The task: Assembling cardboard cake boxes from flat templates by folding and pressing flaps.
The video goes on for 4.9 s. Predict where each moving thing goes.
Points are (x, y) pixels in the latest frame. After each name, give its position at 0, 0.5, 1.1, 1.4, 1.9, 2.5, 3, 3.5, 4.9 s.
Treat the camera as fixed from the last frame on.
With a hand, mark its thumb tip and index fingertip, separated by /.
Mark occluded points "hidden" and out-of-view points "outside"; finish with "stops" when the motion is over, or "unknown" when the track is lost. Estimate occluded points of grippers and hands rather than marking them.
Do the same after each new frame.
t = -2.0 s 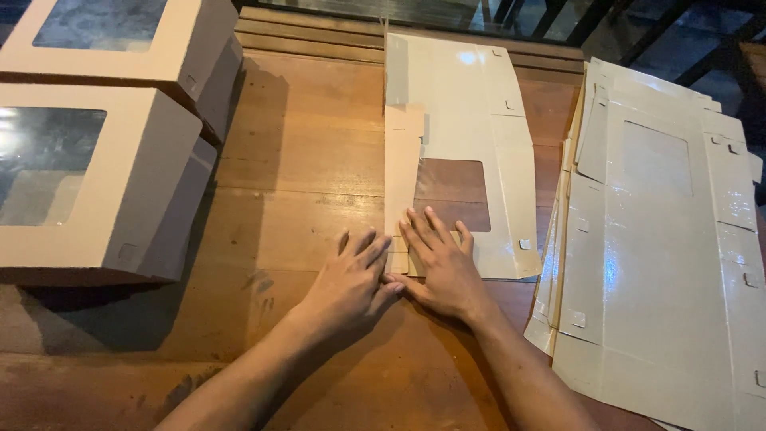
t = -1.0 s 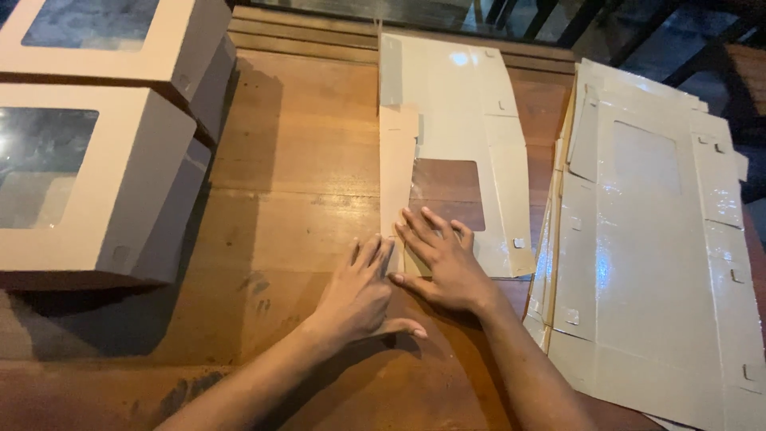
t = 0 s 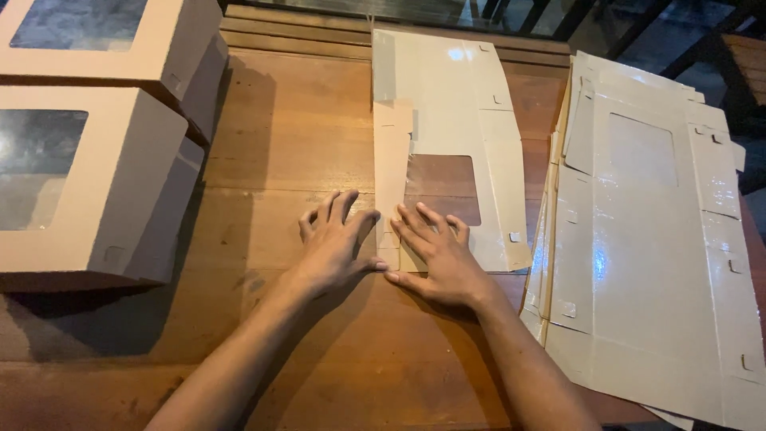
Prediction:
cardboard cake box template with window: (445, 145) (444, 144) (445, 145) (445, 144) (444, 145) (443, 145) (443, 145) (433, 155) (435, 206)
left hand: (385, 269)/(377, 218) (385, 273)/(376, 218) (379, 243)/(376, 216) (380, 244)/(378, 215) (381, 254)/(377, 214) (386, 259)/(377, 213) (383, 265)/(376, 221) (370, 266)/(361, 214) (250, 191)/(235, 172)
right hand: (386, 279)/(392, 223) (384, 284)/(392, 225) (389, 265)/(391, 223) (390, 264)/(392, 223) (389, 264)/(391, 224) (388, 265)/(391, 224) (390, 265)/(392, 224) (414, 254)/(391, 219) (530, 192)/(562, 157)

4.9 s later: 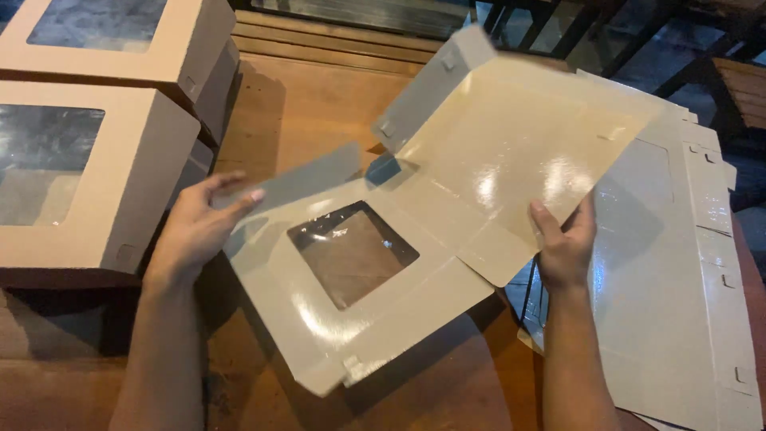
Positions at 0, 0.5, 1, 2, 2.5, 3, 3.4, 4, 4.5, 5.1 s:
cardboard cake box template with window: (443, 213) (466, 200) (470, 213) (469, 193) (469, 201) (468, 200) (468, 200) (468, 201) (468, 201) (464, 206)
left hand: (262, 194)/(246, 174) (290, 269)/(300, 233) (338, 309)/(326, 269) (308, 205)/(301, 186) (325, 203)/(305, 172) (320, 195)/(320, 223) (315, 191)/(315, 222) (300, 189)/(307, 222) (316, 196)/(318, 227) (376, 239)/(369, 237)
right hand: (535, 202)/(566, 170) (551, 216)/(584, 202) (521, 241)/(562, 259) (420, 264)/(420, 249) (426, 250)/(427, 251) (430, 245)/(430, 244) (429, 246)/(430, 245) (434, 242)/(436, 242) (432, 243)/(434, 244) (439, 243)/(436, 239)

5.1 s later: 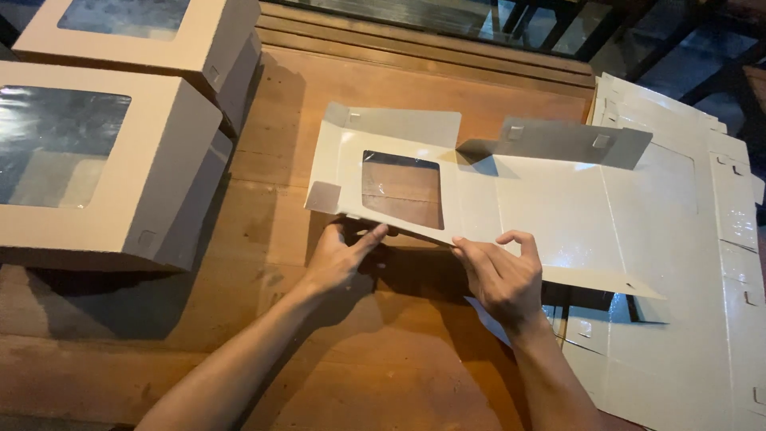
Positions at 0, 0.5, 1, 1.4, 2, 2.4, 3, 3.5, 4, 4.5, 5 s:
cardboard cake box template with window: (483, 208) (477, 212) (465, 210) (466, 205) (460, 208) (458, 201) (462, 186) (456, 179) (463, 187) (468, 193) (470, 191)
left hand: (392, 237)/(384, 234) (364, 251)/(371, 223) (363, 209)/(360, 211) (348, 214)/(351, 226) (364, 213)/(359, 247) (358, 208)/(356, 241) (363, 217)/(368, 245) (364, 217)/(369, 246) (371, 220)/(370, 254) (352, 206)/(351, 241) (333, 192)/(336, 234)
right hand: (456, 244)/(454, 240) (453, 250)/(448, 241) (424, 253)/(434, 228) (442, 248)/(433, 248) (410, 336)/(429, 332) (383, 310)/(424, 277) (461, 237)/(461, 266) (462, 230)/(479, 244) (449, 236)/(445, 237) stops

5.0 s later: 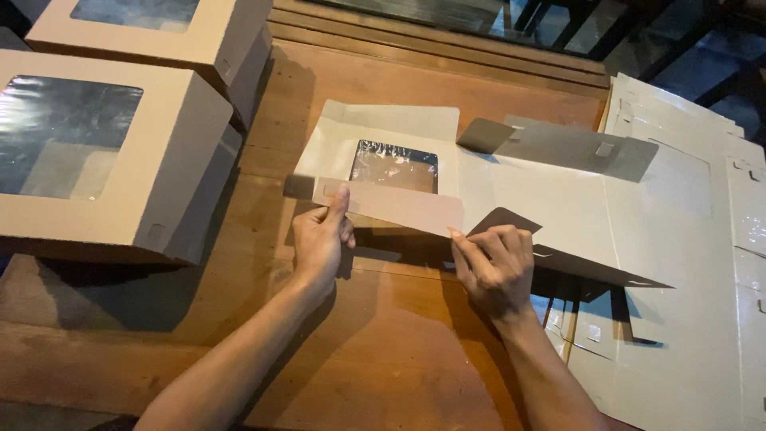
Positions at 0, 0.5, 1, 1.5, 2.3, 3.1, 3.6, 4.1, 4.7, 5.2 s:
cardboard cake box template with window: (481, 192) (481, 194) (480, 196) (474, 201) (458, 205) (440, 209) (450, 208) (449, 203) (436, 205) (449, 202)
left hand: (342, 189)/(344, 232) (332, 185)/(336, 224) (326, 183)/(329, 226) (367, 204)/(367, 249) (403, 235)/(393, 273) (394, 226)/(392, 254) (406, 239)/(414, 254) (423, 245)/(409, 251) (399, 242)/(390, 244) (410, 267)/(387, 274)
right hand: (457, 231)/(456, 239) (457, 232)/(454, 242) (453, 235)/(454, 249) (439, 242)/(439, 253) (419, 252)/(423, 262) (447, 297)/(427, 283) (463, 275)/(464, 253) (458, 255)/(453, 231) (413, 286)/(442, 231) (474, 254)/(456, 239)

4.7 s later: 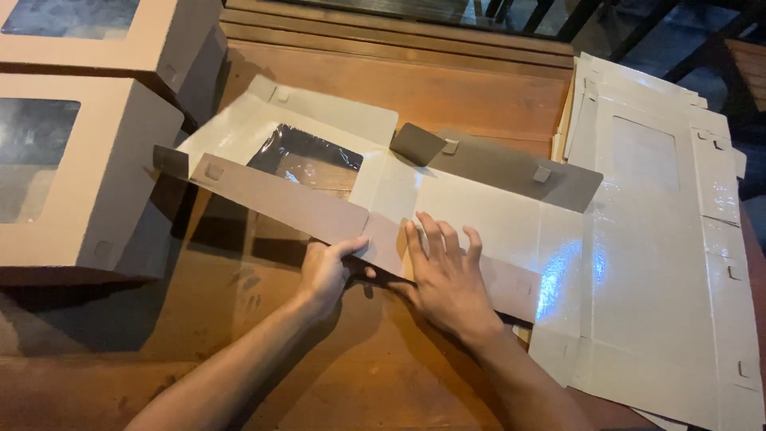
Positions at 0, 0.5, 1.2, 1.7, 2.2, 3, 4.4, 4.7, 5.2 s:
cardboard cake box template with window: (403, 199) (415, 195) (406, 183) (407, 183) (407, 183) (407, 183) (405, 185) (405, 182) (409, 180)
left hand: (369, 240)/(361, 242) (381, 264)/(358, 273) (379, 248)/(376, 236) (378, 251)/(370, 227) (374, 261)/(370, 230) (386, 265)/(387, 238) (388, 263)/(384, 238) (388, 265)/(377, 231) (381, 254)/(376, 230)
right hand: (386, 283)/(411, 225) (445, 246)/(426, 231) (411, 250)/(414, 212) (401, 260)/(403, 240) (398, 274)/(406, 243) (392, 277)/(403, 245) (394, 248)/(421, 223) (390, 242)/(415, 219) (388, 238)/(411, 221)

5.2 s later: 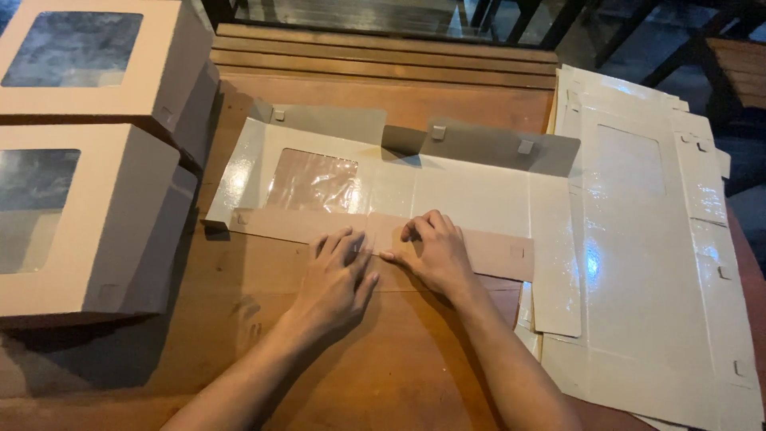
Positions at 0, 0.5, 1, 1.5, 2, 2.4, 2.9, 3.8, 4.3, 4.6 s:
left hand: (377, 275)/(372, 251) (369, 271)/(364, 251) (370, 274)/(364, 251) (388, 284)/(373, 253) (393, 279)/(374, 251) (390, 281)/(375, 253) (390, 281)/(374, 253) (356, 237)/(330, 208) (347, 242)/(336, 211) (346, 240)/(334, 210)
right hand: (383, 257)/(405, 239) (389, 262)/(413, 239) (393, 264)/(430, 243) (401, 262)/(434, 242) (417, 268)/(441, 242) (430, 273)/(454, 244) (445, 279)/(463, 238) (400, 293)/(394, 262) (357, 296)/(354, 256) (340, 339)/(337, 291)

